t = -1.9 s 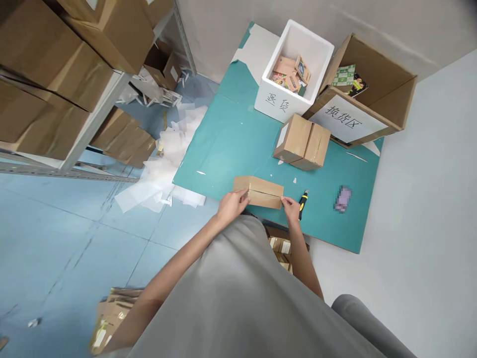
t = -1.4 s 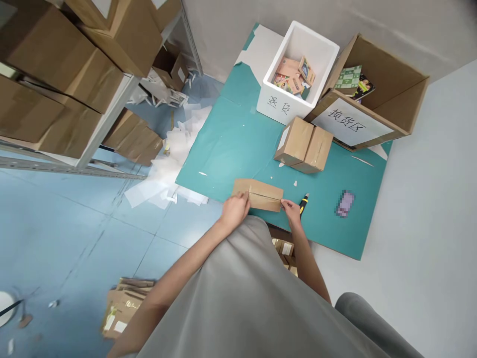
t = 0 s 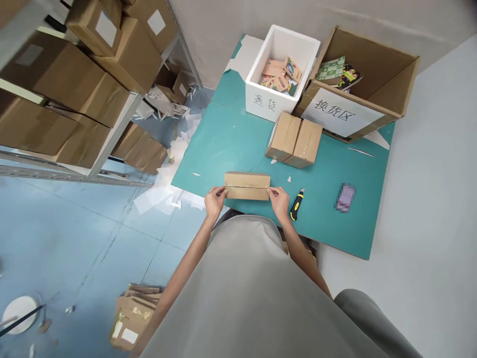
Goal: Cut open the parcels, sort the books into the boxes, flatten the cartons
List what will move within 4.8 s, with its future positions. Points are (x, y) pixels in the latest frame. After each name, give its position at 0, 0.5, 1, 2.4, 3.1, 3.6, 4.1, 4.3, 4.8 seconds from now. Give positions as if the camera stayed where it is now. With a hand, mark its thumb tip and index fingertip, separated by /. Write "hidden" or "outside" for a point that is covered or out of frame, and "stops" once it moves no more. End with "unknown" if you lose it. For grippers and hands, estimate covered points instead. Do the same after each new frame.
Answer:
yellow and black utility knife: (297, 205) (297, 205) (297, 205) (297, 205) (297, 205) (297, 205) (293, 201) (290, 196) (252, 189)
cardboard parcel with white side label: (284, 137) (284, 137) (284, 137) (284, 137) (286, 138) (294, 136) stops
plain taped cardboard parcel: (306, 143) (306, 143) (306, 143) (306, 143) (310, 143) (316, 142) stops
left hand: (226, 191)/(227, 188) (227, 195)/(228, 193) (229, 192)/(230, 193) (226, 179)/(227, 178) (275, 162)/(280, 147) (279, 157)/(285, 144) (234, 182)/(228, 160) (238, 192)/(233, 166) (238, 191)/(242, 172)
right hand: (269, 190)/(266, 190) (265, 202)/(264, 205) (266, 201)/(266, 205) (266, 191)/(267, 194) (296, 156)/(316, 159) (304, 158)/(323, 164) (288, 203)/(298, 201) (284, 199)/(292, 194) (247, 189)/(252, 188)

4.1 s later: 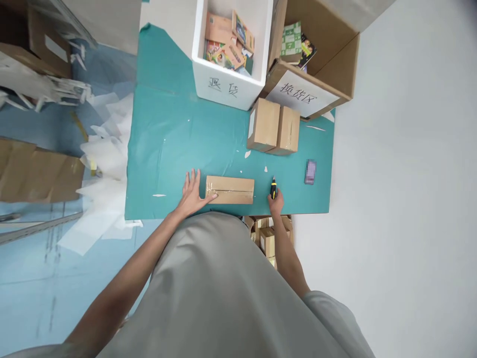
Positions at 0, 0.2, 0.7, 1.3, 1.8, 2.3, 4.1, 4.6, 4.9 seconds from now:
small taped cardboard parcel: (230, 190) (230, 190) (237, 193) (235, 193) (238, 193) hidden (224, 191) (246, 192) (247, 192)
yellow and black utility knife: (274, 190) (272, 188) (239, 196) (233, 193) (236, 193) (235, 194) (259, 199) (271, 194) (271, 192)
left hand: (216, 195)/(198, 170) (224, 204)/(207, 175) (224, 203)/(220, 180) stops
right hand: (271, 194)/(278, 188) (268, 193)/(272, 185) (234, 199)/(237, 194) (227, 198)/(232, 192) (232, 197)/(236, 194) (229, 199)/(234, 193) (253, 197)/(256, 202) (265, 194)/(266, 195) (265, 192)/(265, 192)

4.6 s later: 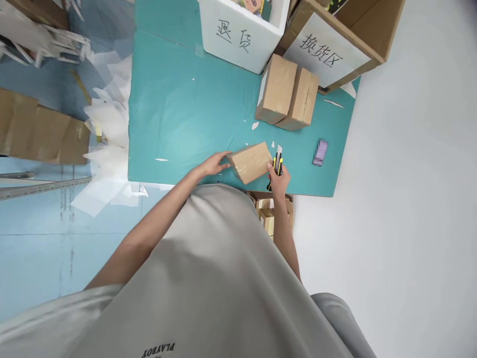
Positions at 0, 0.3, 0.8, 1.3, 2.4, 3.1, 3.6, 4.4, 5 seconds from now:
small taped cardboard parcel: (250, 162) (252, 161) (253, 162) (253, 162) (253, 164) (253, 163) (246, 165) (239, 161) (238, 158)
yellow and black utility knife: (277, 166) (277, 165) (251, 177) (245, 180) (248, 184) (252, 196) (272, 175) (262, 169) (259, 173)
left hand: (232, 167)/(234, 151) (237, 157)/(237, 155) (240, 157)/(236, 155) (238, 158)/(236, 156) (238, 158)/(237, 156) (238, 159)/(236, 157) (236, 154)/(235, 151) (242, 154)/(236, 143) (240, 150)/(234, 141)
right hand: (271, 164)/(272, 167) (270, 163)/(270, 164) (251, 180)/(253, 168) (245, 185)/(247, 171) (248, 190)/(250, 176) (253, 199)/(253, 186) (268, 175)/(273, 171) (260, 169)/(263, 162) (256, 174)/(261, 165)

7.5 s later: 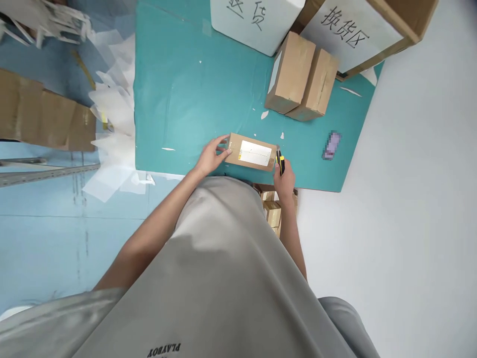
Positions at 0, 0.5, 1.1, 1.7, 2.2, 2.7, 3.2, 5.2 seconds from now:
small taped cardboard parcel: (251, 153) (250, 153) (249, 152) (250, 152) (249, 151) (249, 151) (250, 152) (240, 151)
yellow and black utility knife: (281, 164) (246, 154) (246, 154) (256, 156) (255, 154) (249, 152) (291, 164) hidden
left hand: (231, 152)/(230, 138) (231, 154)/(230, 139) (232, 152)/(231, 137) (232, 151)/(230, 137) (231, 151)/(230, 136) (231, 151)/(230, 136) (230, 152)/(230, 137) (218, 147)/(216, 134)
right hand: (277, 164)/(276, 161) (242, 156)/(244, 153) (249, 156)/(247, 153) (255, 157)/(254, 154) (257, 156)/(254, 153) (252, 154)/(248, 151) (286, 164)/(284, 162) unknown

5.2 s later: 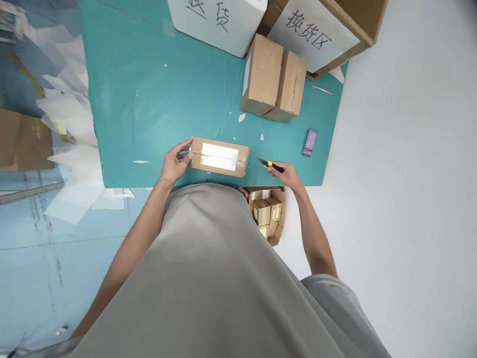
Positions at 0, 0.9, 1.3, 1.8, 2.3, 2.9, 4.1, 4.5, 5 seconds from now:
yellow and black utility knife: hidden (247, 160) (224, 172) (213, 173) (210, 175) (210, 184) (211, 182) (211, 195) (209, 173)
left hand: (195, 155)/(192, 141) (201, 141)/(200, 135) (208, 150)/(203, 148) stops

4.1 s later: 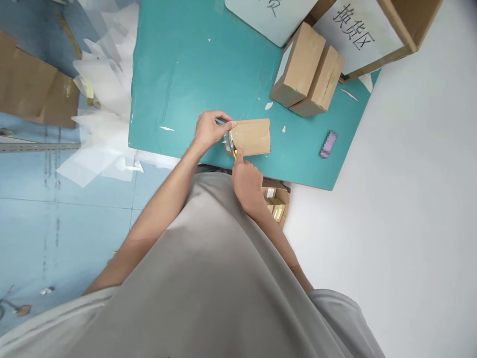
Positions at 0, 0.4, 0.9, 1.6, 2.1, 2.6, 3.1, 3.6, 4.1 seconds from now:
yellow and black utility knife: (236, 155) (234, 167) (236, 146) (237, 163) (277, 150) (275, 151) (275, 151) (271, 155) (270, 166)
left hand: (234, 125)/(232, 123) (234, 125)/(232, 123) (235, 124)/(232, 122) (235, 124)/(231, 123) (243, 121)/(239, 115) (248, 129)/(243, 114) (249, 128)/(244, 114) (248, 131)/(244, 116) (250, 133)/(246, 118)
right hand: (239, 166)/(240, 148) (239, 176)/(239, 156) (238, 153)/(241, 136) (243, 172)/(240, 155) (277, 149)/(279, 144) (274, 153)/(276, 147) (274, 152)/(277, 146) (272, 161)/(277, 153) (270, 171)/(275, 164)

